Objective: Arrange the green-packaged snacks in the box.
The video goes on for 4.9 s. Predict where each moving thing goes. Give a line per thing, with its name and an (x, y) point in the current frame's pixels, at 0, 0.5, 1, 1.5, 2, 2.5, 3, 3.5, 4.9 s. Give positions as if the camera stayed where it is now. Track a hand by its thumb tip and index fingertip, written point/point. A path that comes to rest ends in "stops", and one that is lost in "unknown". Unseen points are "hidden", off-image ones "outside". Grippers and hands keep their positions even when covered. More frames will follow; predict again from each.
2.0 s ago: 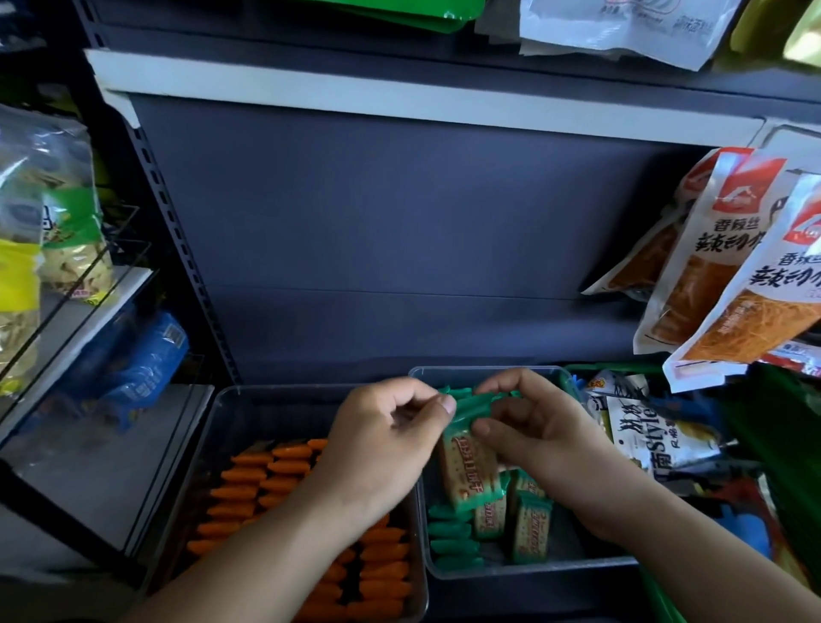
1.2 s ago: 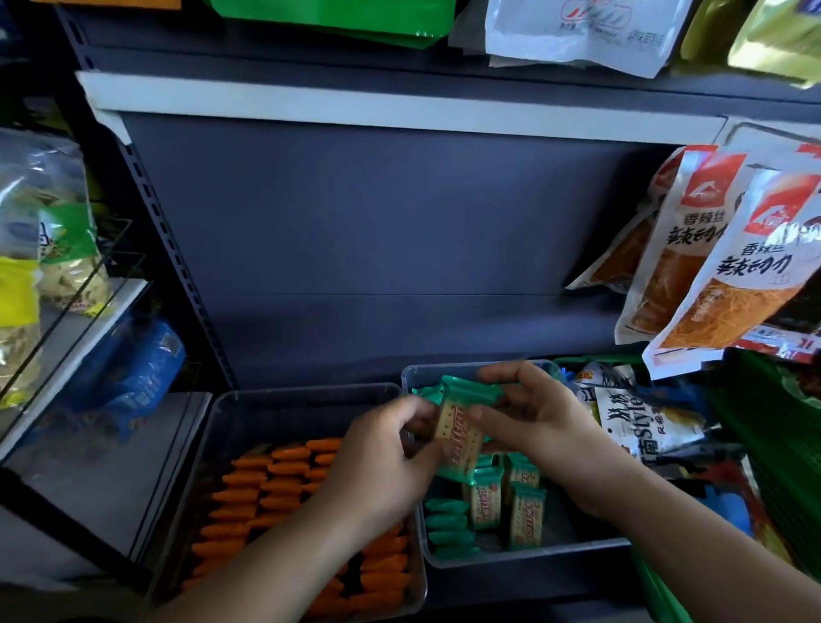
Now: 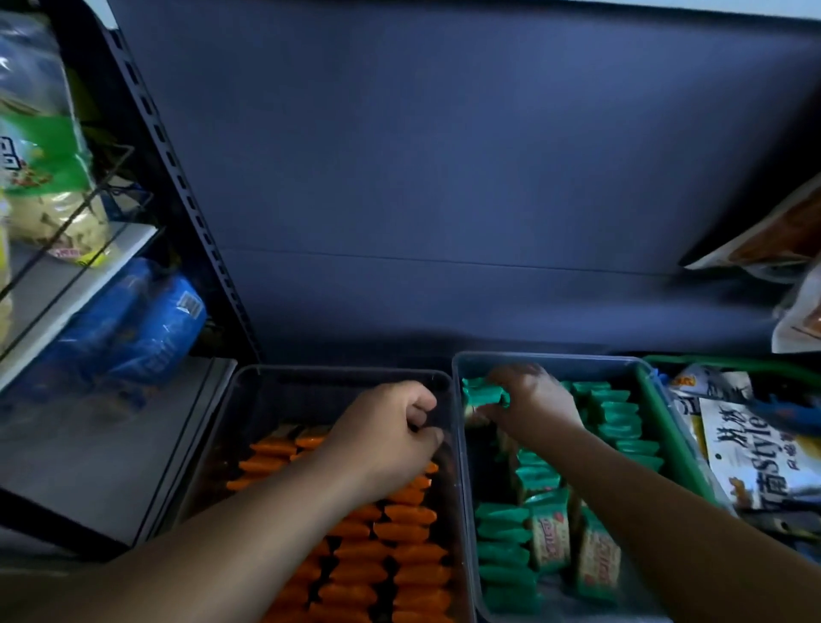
green-wrapped cracker packet: (485, 398) (501, 374) (505, 533) (567, 442) (524, 447) (522, 491) (541, 458) (521, 445) (506, 496)
left hand: (443, 424)/(437, 390) (440, 406)/(440, 386) (487, 463)/(497, 467) (559, 523)/(567, 472) (604, 511)/(520, 456) (538, 425)/(523, 452) (551, 548)/(554, 458) (552, 483)/(556, 453) (430, 414)/(429, 383)
right hand: (479, 406)/(487, 374) (500, 388)/(499, 363) (515, 493)/(507, 465) (609, 390)/(597, 396) (546, 446)/(547, 414) (542, 444)/(533, 411) (579, 403)/(572, 405) (569, 432)/(557, 393) (473, 395)/(471, 368)

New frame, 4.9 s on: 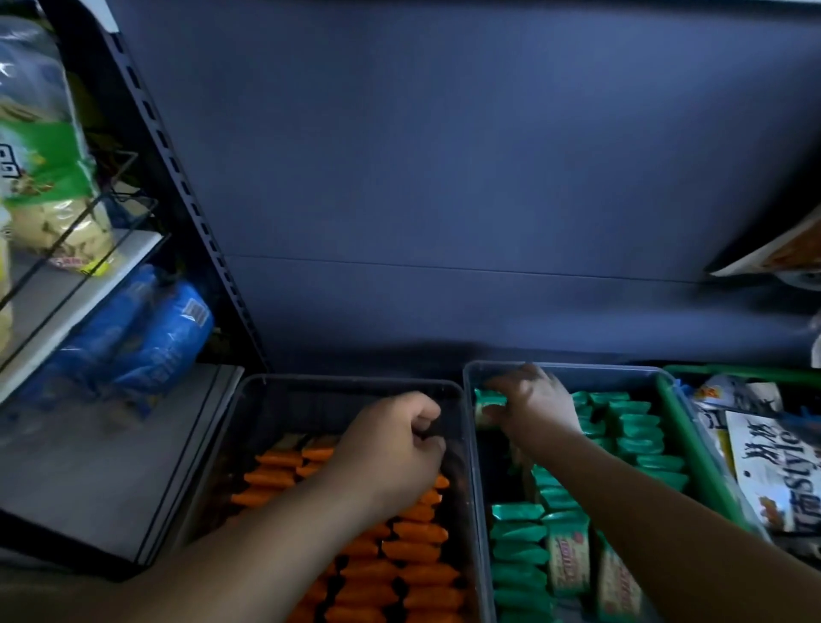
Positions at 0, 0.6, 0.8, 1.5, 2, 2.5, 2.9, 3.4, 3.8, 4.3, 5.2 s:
green-wrapped cracker packet: (490, 406) (496, 441) (502, 558) (553, 524) (570, 457) (549, 464) (564, 482) (565, 476) (522, 447) (509, 491) (509, 491)
green-wrapped cracker packet: (568, 556) (568, 556) (568, 556) (568, 556) (568, 556) (568, 556) (568, 556) (568, 556) (568, 556) (568, 556) (584, 532)
left hand: (441, 429)/(439, 396) (487, 474)/(481, 420) (498, 551)/(488, 521) (538, 452)/(545, 457) (556, 521)/(565, 490) (577, 525)/(553, 492) (573, 581)/(585, 475) (594, 512)/(618, 490) (474, 467)/(485, 419) (480, 473)/(487, 429) (527, 496)/(539, 463)
right hand: (485, 407)/(483, 378) (504, 436)/(517, 412) (495, 526)/(509, 485) (590, 475)/(569, 461) (605, 433)/(610, 418) (587, 463)/(579, 404) (589, 442)/(591, 423) (612, 468)/(589, 421) (533, 446)/(534, 430) (519, 472)/(525, 479) (576, 518)/(584, 487)

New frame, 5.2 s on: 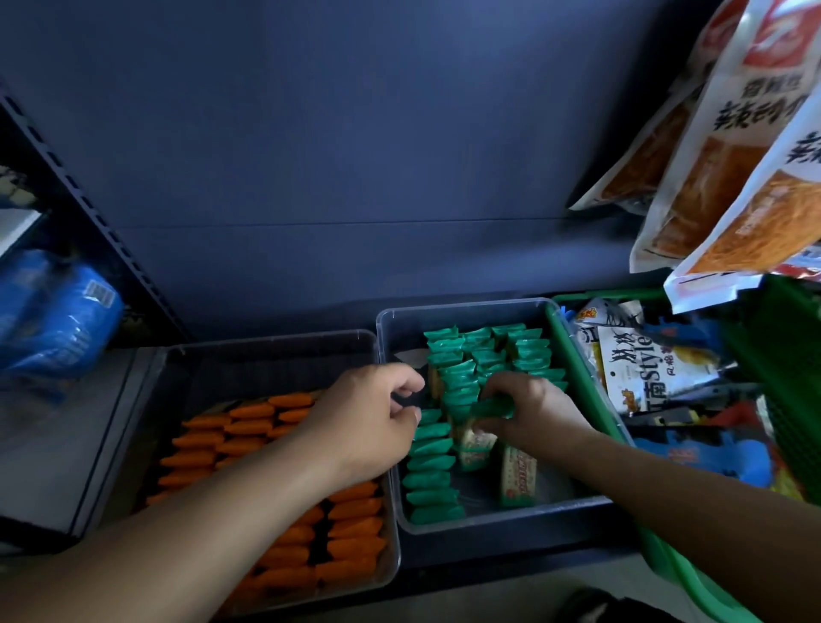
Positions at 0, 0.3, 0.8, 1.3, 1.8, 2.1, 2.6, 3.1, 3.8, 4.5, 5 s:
green-wrapped cracker packet: (478, 434) (456, 437) (426, 535) (458, 399) (436, 410) (429, 416) (450, 453) (488, 412) (535, 451) (490, 507) (490, 507)
left hand: (416, 405)/(427, 378) (449, 412)/(452, 373) (434, 398)/(430, 441) (452, 446)/(451, 405) (456, 434)/(430, 409) (470, 436)/(450, 403) (445, 389)/(446, 395) (465, 474)/(471, 394) (517, 452)/(531, 447) (421, 432)/(429, 403) (432, 415)/(437, 387)
right hand: (474, 425)/(480, 400) (461, 390)/(458, 369) (457, 440)/(452, 414) (491, 359)/(490, 352) (446, 430)/(454, 403) (462, 399)/(466, 398) (458, 403)/(458, 387) (513, 354)/(510, 360) (556, 401)/(547, 413) (467, 455)/(480, 480) (465, 438)/(460, 388)

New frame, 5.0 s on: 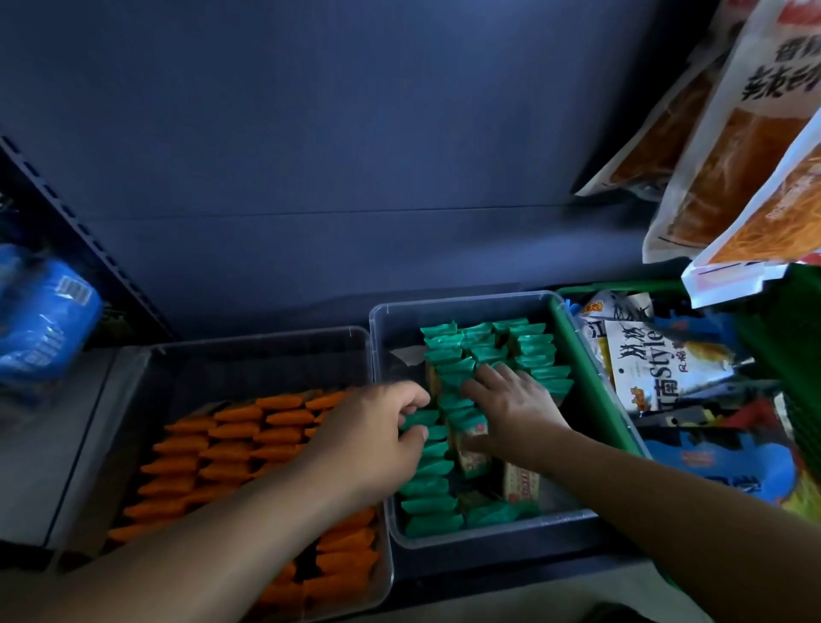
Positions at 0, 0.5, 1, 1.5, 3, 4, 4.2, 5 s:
green-wrapped cracker packet: (471, 443) (468, 409) (450, 472) (461, 444) (477, 444) (505, 420) (500, 427) (482, 497)
left hand: (426, 419)/(432, 389) (426, 409)/(433, 373) (426, 422)/(434, 413) (461, 374)/(461, 385) (462, 349)/(453, 401) (512, 430)/(507, 426) (450, 422)/(455, 383) (398, 396)/(401, 359)
right hand: (464, 440)/(458, 387) (462, 411)/(467, 371) (455, 430)/(456, 377) (486, 386)/(492, 382) (486, 412)/(472, 369) (524, 391)/(516, 368) (509, 419)/(515, 412) (450, 414)/(451, 367)

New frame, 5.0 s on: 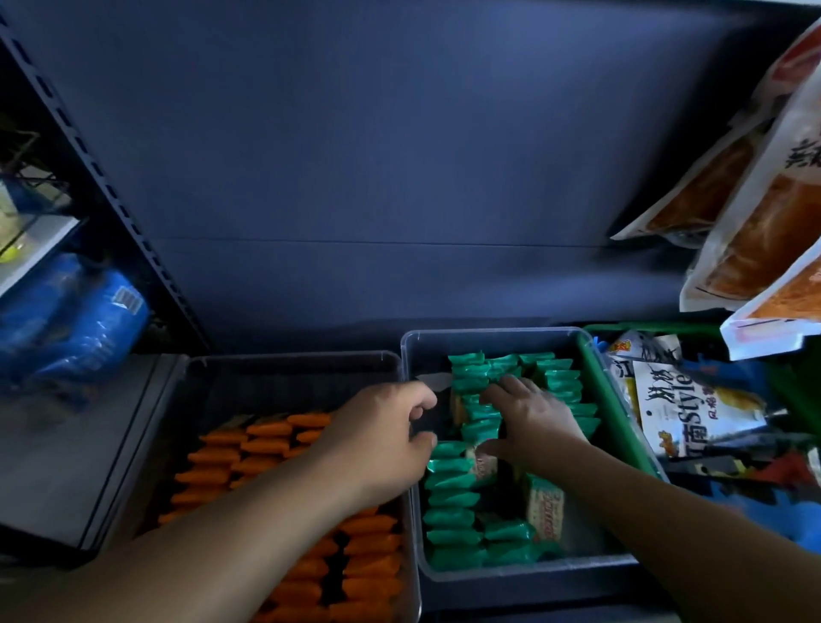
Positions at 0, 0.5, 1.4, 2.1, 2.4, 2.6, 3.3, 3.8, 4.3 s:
green-wrapped cracker packet: (482, 456) (510, 403) (548, 443) (516, 402) (543, 438) (547, 470) (541, 433) (512, 464) (506, 516)
left hand: (433, 426)/(436, 389) (445, 415)/(450, 392) (537, 455)/(530, 400) (550, 436)/(497, 411) (552, 409)/(533, 402) (537, 395)/(511, 423) (552, 483)/(514, 444) (454, 453)/(456, 400) (441, 462)/(444, 430)
right hand: (476, 445)/(479, 397) (498, 414)/(506, 385) (568, 377)/(562, 375) (565, 371)/(527, 379) (554, 409)/(549, 385) (551, 413)/(549, 394) (561, 422)/(563, 402) (518, 458)/(527, 448) (494, 463)/(500, 468)

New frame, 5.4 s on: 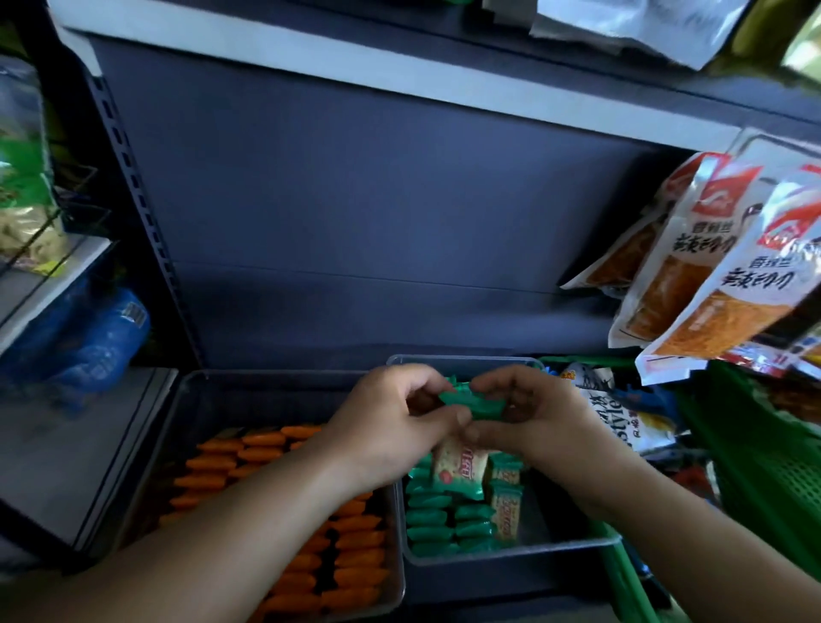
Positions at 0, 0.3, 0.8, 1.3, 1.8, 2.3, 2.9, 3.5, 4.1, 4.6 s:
green-wrapped cracker packet: (463, 446) (453, 455) (491, 418) (485, 415) (494, 428) (497, 431) (485, 447) (469, 498) stops
left hand: (465, 409)/(454, 402) (457, 405)/(458, 413) (480, 435)/(471, 427) (494, 430)/(475, 424) (503, 447)/(486, 430) (519, 470)/(485, 428) (448, 441)/(451, 403) (418, 442)/(418, 410) (414, 419)/(412, 395) (491, 454)/(448, 423)
right hand: (465, 433)/(471, 397) (479, 426)/(475, 411) (516, 394)/(506, 385) (507, 414)/(502, 381) (504, 410)/(504, 396) (507, 414)/(516, 413) (485, 437)/(487, 431) (459, 453)/(461, 459) (464, 425)/(462, 402) (447, 416)/(472, 399)

